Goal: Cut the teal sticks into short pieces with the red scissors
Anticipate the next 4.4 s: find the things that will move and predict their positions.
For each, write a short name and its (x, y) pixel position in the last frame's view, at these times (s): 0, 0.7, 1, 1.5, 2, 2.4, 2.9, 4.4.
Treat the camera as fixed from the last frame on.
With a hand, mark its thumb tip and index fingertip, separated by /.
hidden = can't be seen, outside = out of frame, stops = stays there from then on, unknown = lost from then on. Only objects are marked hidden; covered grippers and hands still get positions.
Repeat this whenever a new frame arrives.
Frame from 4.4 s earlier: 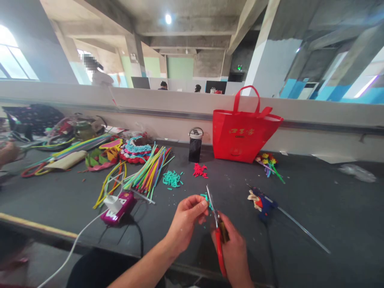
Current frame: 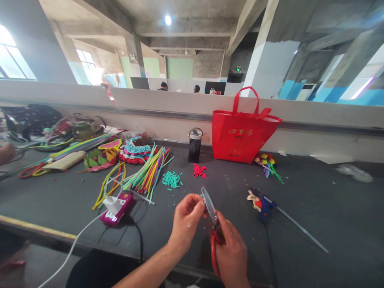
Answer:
red and yellow handled scissors: (215, 227) (226, 233) (236, 218) (236, 217) (221, 228) (217, 227) (218, 230) hidden
short teal stick piece: (203, 198) (205, 197) (217, 212) (217, 214) (206, 198) (206, 198) (206, 198) hidden
left hand: (206, 200)/(205, 205) (207, 202)/(207, 207) (218, 215)/(216, 220) (219, 218)/(217, 222) (209, 203)/(208, 206) (209, 204)/(208, 208) (209, 203)/(207, 206) (198, 205)/(200, 212)
right hand: (216, 228)/(216, 214) (217, 228)/(219, 217) (221, 214)/(225, 199) (221, 210)/(226, 199) (219, 224)/(221, 210) (218, 228)/(215, 211) (215, 228)/(215, 214) unknown

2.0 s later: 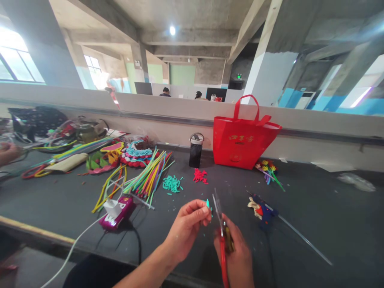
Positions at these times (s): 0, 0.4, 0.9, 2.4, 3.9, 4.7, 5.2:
red and yellow handled scissors: (222, 235) (218, 234) (219, 238) hidden (252, 249) stops
left hand: (210, 209)/(209, 213) (210, 210)/(209, 214) (210, 209)/(208, 212) (199, 211)/(200, 218) (191, 186)/(195, 189) (208, 193)/(210, 198) (192, 227)/(193, 229)

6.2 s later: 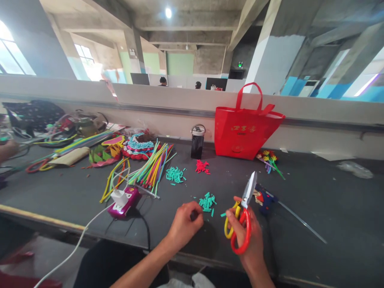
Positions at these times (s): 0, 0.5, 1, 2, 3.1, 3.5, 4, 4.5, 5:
red and yellow handled scissors: (243, 213) (233, 213) (233, 219) (223, 215) (224, 217) (225, 217) (226, 219) (228, 220) (232, 221)
short teal stick piece: (223, 214) (218, 216) (219, 226) (216, 219) hidden hidden hidden hidden hidden
short teal stick piece: hidden hidden hidden (197, 181) (205, 186) stops
left hand: (201, 217)/(204, 218) (214, 219)/(217, 221) (177, 179)/(183, 179) (200, 184)/(200, 182) (210, 193)/(207, 191) (211, 195)/(208, 193) (211, 195)/(209, 194) (212, 198)/(209, 194) (209, 194)/(207, 191)
right hand: (228, 211)/(235, 199) (221, 212)/(227, 198) (223, 219)/(226, 208) (221, 215)/(223, 202) (221, 219)/(224, 203) (222, 220)/(226, 204) (223, 221)/(226, 205) (226, 223)/(228, 208) (226, 221)/(231, 209)

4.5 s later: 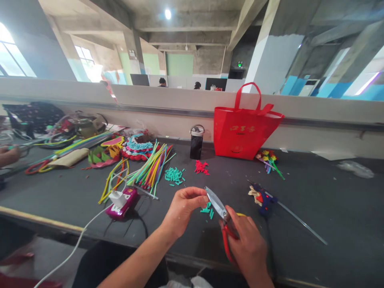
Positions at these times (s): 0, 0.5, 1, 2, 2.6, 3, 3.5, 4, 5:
red and yellow handled scissors: (226, 221) (230, 222) (225, 222) (231, 214) (226, 221) (222, 225) (224, 227) (225, 227) (223, 223)
right hand: (224, 224)/(226, 208) (224, 222)/(229, 209) (221, 224)/(223, 210) (220, 212)/(224, 198) (216, 220)/(219, 206) (217, 228)/(220, 214) (219, 227)/(222, 214) (220, 228)/(220, 215) (219, 224)/(221, 211)

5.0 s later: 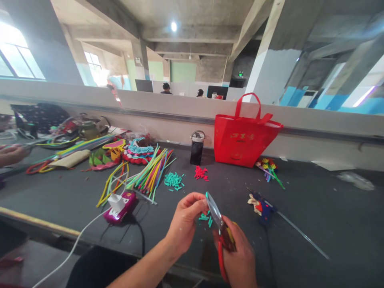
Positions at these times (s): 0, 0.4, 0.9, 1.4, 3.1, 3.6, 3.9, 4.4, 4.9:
red and yellow handled scissors: (222, 231) (223, 233) (224, 234) (222, 234) (240, 236) (245, 237) (244, 238) (243, 238) (241, 238)
left hand: (208, 201)/(207, 203) (210, 203)/(209, 204) (211, 204)/(208, 204) (209, 202)/(209, 204) (176, 180)/(177, 178) (186, 190)/(188, 189) (202, 213)/(207, 215) (209, 224)/(209, 227) (214, 229)/(215, 230)
right hand: (218, 232)/(221, 219) (222, 233)/(222, 219) (223, 233)/(223, 220) (217, 234)/(222, 220) (229, 234)/(233, 225) (232, 236)/(236, 226) unknown

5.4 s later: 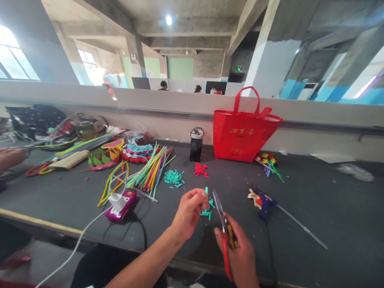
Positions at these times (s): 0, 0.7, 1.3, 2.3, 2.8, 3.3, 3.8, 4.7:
red and yellow handled scissors: (225, 230) (220, 226) (218, 225) (227, 223) (227, 214) (229, 214) (216, 228) (216, 229)
short teal stick piece: (206, 191) (208, 191) (207, 192) (207, 197) (213, 216) (213, 214) (204, 195) (205, 197)
left hand: (206, 194)/(206, 200) (209, 195)/(209, 201) (209, 194)/(208, 200) (208, 202)/(206, 208) (211, 218)/(211, 221) (213, 216)/(214, 221) (205, 199)/(205, 202) (206, 198)/(207, 202)
right hand: (218, 230)/(223, 216) (216, 228)/(218, 214) (214, 229)/(215, 215) (216, 218)/(218, 209) (216, 213)/(218, 201) (217, 212)/(220, 201) (212, 228)/(216, 215) (215, 230)/(214, 219)

